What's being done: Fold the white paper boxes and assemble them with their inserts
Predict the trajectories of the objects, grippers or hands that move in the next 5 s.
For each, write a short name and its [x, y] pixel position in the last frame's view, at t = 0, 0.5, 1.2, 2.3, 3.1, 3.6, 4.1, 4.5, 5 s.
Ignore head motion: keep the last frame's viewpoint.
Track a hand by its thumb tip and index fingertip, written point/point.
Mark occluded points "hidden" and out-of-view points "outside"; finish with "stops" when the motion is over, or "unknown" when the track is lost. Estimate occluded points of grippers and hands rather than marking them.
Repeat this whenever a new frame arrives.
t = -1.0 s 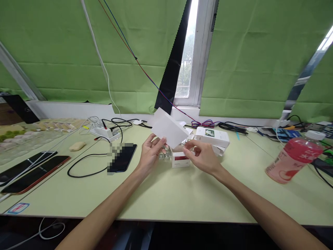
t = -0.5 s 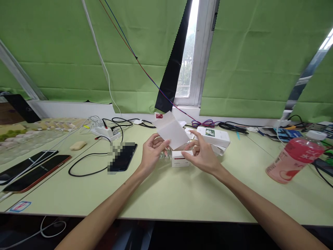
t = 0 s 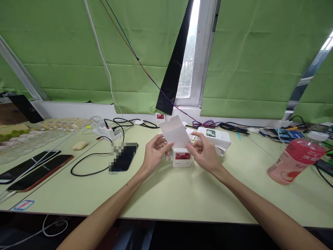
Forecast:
white cardboard insert: [175, 133] [179, 136] [179, 136] [180, 136] [182, 138] [183, 140] [184, 142] stops
left hand: [174, 143]/[170, 139] [176, 145]/[172, 140] [177, 145]/[173, 139] [177, 146]/[174, 138] [178, 148]/[175, 140] [178, 148]/[175, 141] [179, 149]/[178, 142] stops
right hand: [187, 144]/[190, 136] [193, 144]/[193, 139] [193, 147]/[192, 138] [195, 151]/[192, 140] [194, 146]/[191, 139] [196, 137]/[192, 134] stops

